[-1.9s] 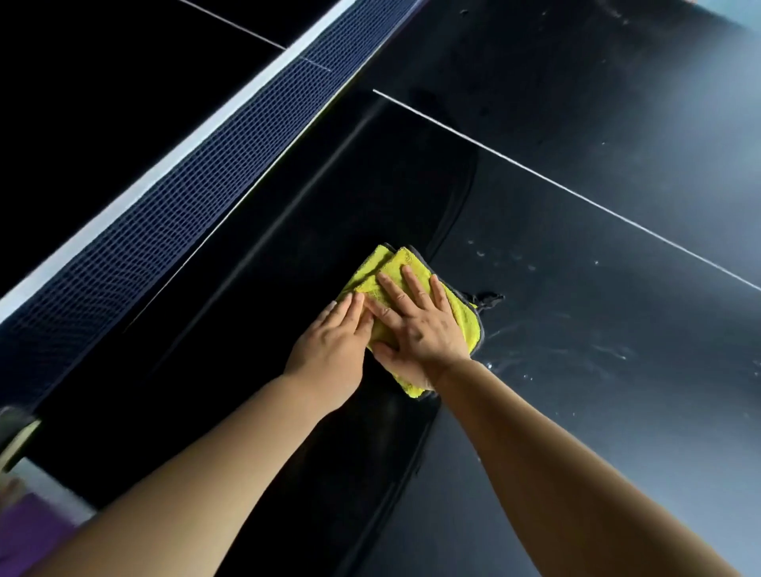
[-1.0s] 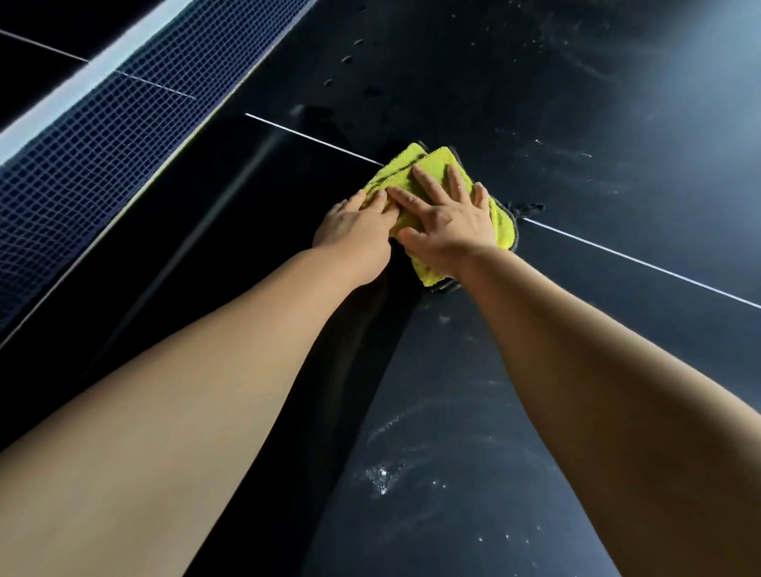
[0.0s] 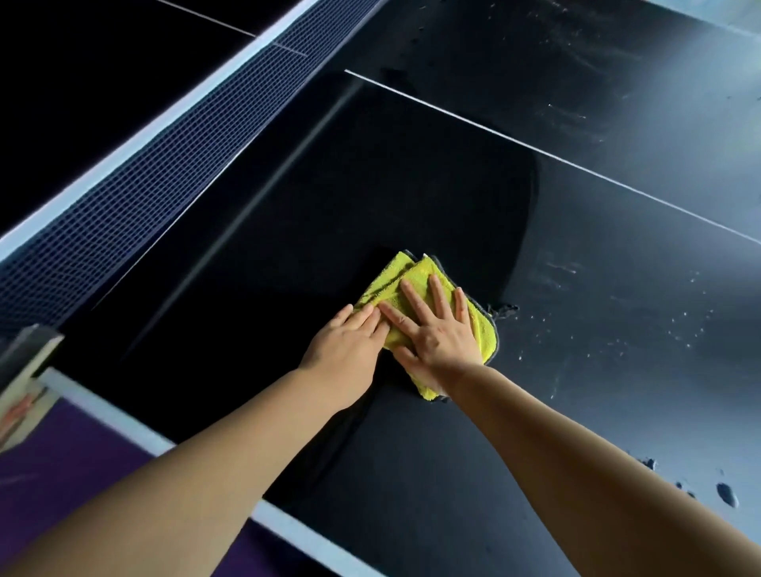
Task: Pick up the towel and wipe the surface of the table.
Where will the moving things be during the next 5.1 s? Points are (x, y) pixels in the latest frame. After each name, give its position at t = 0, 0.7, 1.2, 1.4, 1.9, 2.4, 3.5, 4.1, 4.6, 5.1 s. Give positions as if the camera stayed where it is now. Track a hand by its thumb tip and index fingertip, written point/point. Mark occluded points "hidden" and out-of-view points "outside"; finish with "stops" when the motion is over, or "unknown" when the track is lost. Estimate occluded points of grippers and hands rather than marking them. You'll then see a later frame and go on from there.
yellow towel with gray trim: (427, 321) (334, 528) (410, 522) (450, 470) (526, 320) (560, 187) (619, 293) (525, 520) outside outside
left hand: (374, 345)/(390, 304) outside/(286, 513) (337, 571)/(368, 508) (389, 511)/(412, 452) (479, 329)/(494, 300) (519, 196)/(535, 170) (570, 302)/(592, 274) (460, 561)/(491, 501) outside outside
right hand: (391, 342)/(381, 297) (278, 573)/(270, 500) (370, 566)/(355, 496) (415, 507)/(399, 439) (503, 331)/(488, 282) (545, 190)/(529, 159) (594, 307)/(587, 257) (486, 544)/(469, 468) outside outside/(557, 549)

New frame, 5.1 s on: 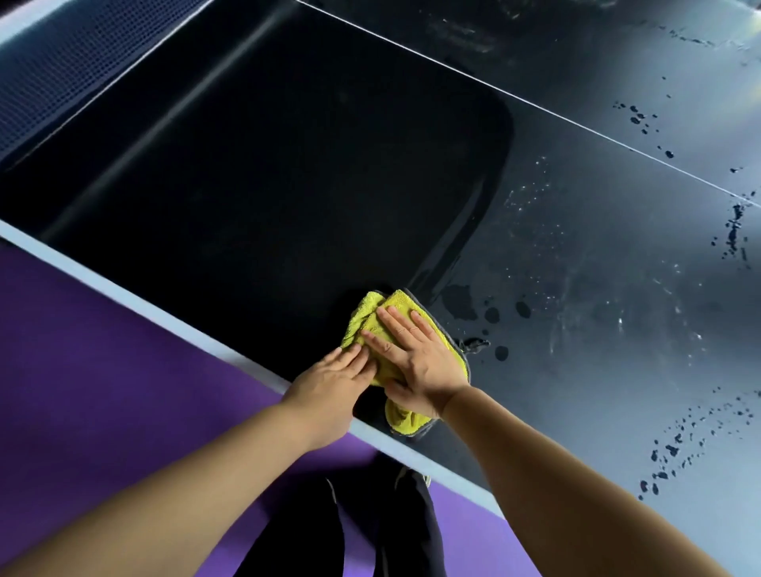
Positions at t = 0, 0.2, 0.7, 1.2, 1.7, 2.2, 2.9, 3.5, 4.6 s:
yellow towel with gray trim: (404, 358) (439, 308) (497, 183) (535, 118) (585, 145) (568, 230) (468, 403) (515, 477) (638, 196)
left hand: (354, 387)/(381, 344) (397, 331)/(416, 295) (471, 194)/(476, 172) (503, 126)/(516, 106) (548, 150)/(565, 135) (522, 234)/(547, 213) (408, 434)/(441, 392) (448, 509)/(488, 463) (597, 204)/(615, 182)
right hand: (385, 381)/(366, 326) (420, 329)/(401, 281) (481, 190)/(464, 158) (522, 120)/(508, 93) (576, 148)/(559, 122) (552, 240)/(537, 200) (434, 413)/(421, 366) (479, 499)/(469, 434) (622, 199)/(603, 169)

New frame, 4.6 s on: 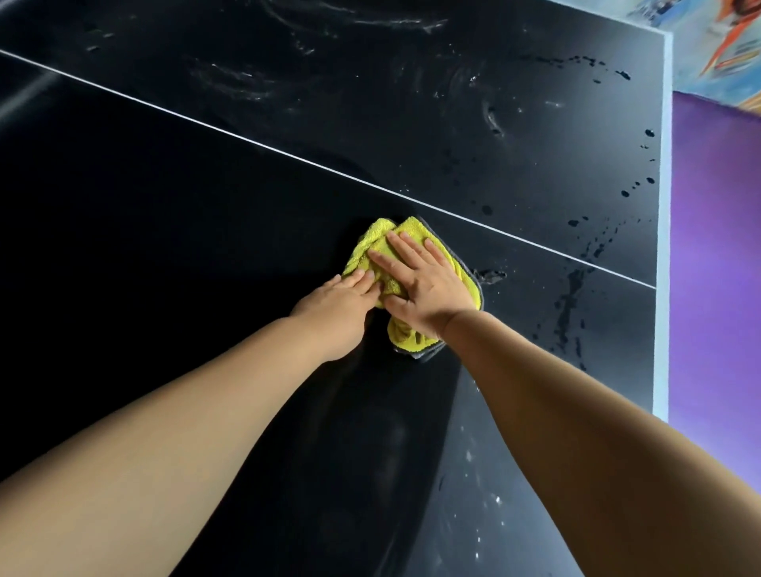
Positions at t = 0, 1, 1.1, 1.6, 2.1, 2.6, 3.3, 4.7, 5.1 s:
yellow towel with gray trim: (413, 284) (522, 299) (521, 329) outside outside outside outside (638, 322) (640, 457)
left hand: (348, 304)/(382, 266) (460, 314)/(491, 281) (454, 343)/(488, 307) outside/(386, 552) outside outside outside (571, 340)/(604, 303) (571, 478)/(608, 429)
right hand: (383, 293)/(371, 247) (499, 308)/(484, 258) (492, 337)/(481, 284) outside/(376, 508) outside outside outside (627, 333)/(599, 281) (622, 475)/(599, 404)

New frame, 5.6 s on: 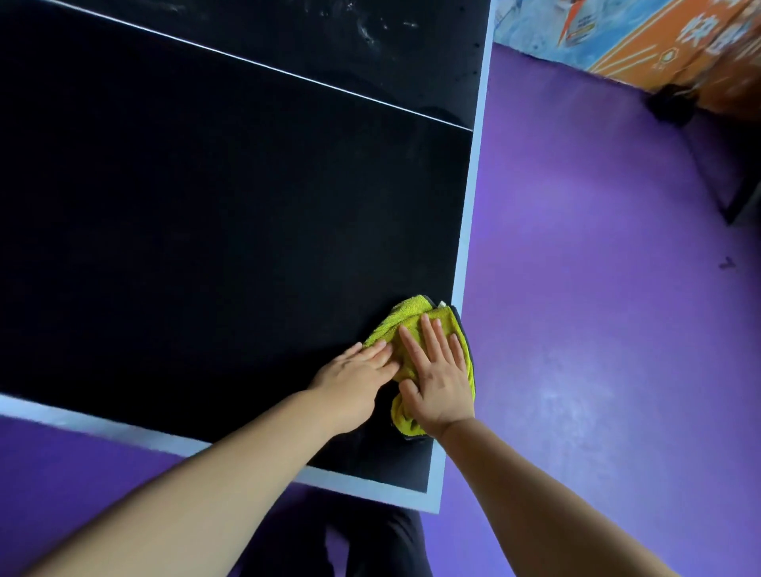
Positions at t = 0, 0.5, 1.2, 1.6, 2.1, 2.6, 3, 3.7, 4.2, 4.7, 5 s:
yellow towel with gray trim: (423, 362) (401, 454) (231, 389) (61, 352) outside outside outside outside outside (43, 274) (67, 275)
left hand: (369, 374)/(406, 345) (322, 456)/(374, 426) (137, 401)/(195, 369) outside/(24, 336) outside outside outside outside outside outside/(49, 249) (19, 260)/(70, 253)
right hand: (406, 376)/(403, 326) (371, 462)/(385, 403) (188, 412)/(216, 352) (17, 380)/(55, 317) outside outside outside outside outside (22, 272)/(77, 236) (44, 273)/(107, 241)

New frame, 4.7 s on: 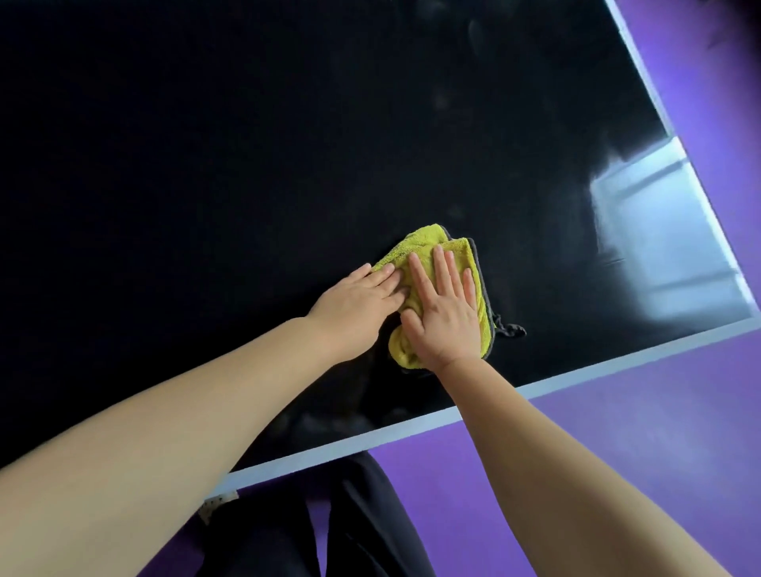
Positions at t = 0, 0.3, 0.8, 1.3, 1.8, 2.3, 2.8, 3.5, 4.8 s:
yellow towel with gray trim: (435, 296) (457, 287) (232, 312) outside outside (60, 269) (344, 189) (146, 166) (14, 166)
left hand: (382, 300)/(414, 274) (407, 294)/(434, 268) (165, 323)/(203, 287) outside outside outside/(11, 260) (295, 202)/(317, 175) (77, 190)/(98, 147) outside
right hand: (409, 305)/(414, 252) (432, 296)/(438, 244) (203, 324)/(221, 264) outside outside (25, 301)/(12, 239) (319, 201)/(323, 152) (106, 169)/(116, 133) outside

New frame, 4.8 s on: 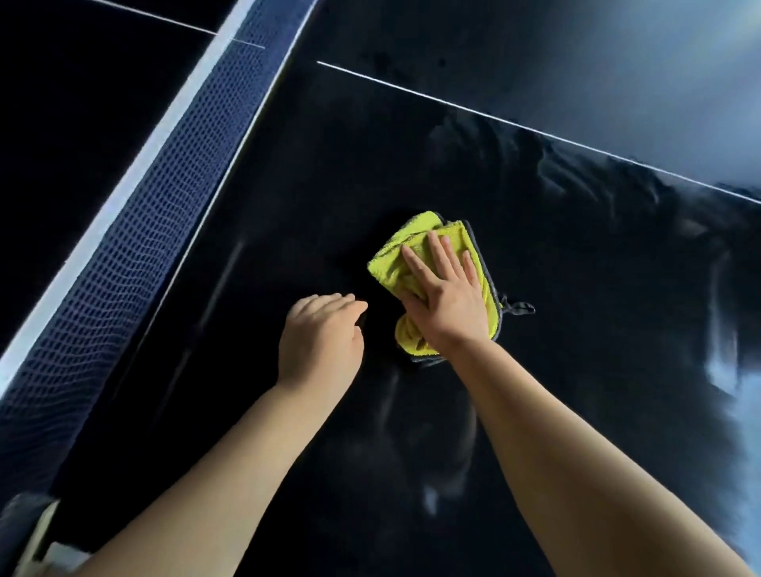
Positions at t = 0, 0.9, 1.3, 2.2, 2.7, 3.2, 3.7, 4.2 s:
yellow towel with gray trim: (436, 284) (708, 330) (509, 225) (308, 157) (530, 201) (733, 259) (685, 229) (459, 136)
left hand: (347, 334)/(358, 309) (564, 330)/(579, 312) (380, 242)/(387, 226) (263, 178)/(256, 154) (477, 191)/(487, 176) (688, 236)/(682, 235) (648, 197)/(648, 189) (400, 118)/(412, 104)
right hand: (402, 292)/(405, 245) (668, 309)/(701, 279) (478, 217)/(500, 178) (277, 162)/(273, 125) (495, 197)/(503, 161) (701, 245)/(716, 216) (656, 215)/(681, 184) (429, 129)/(445, 91)

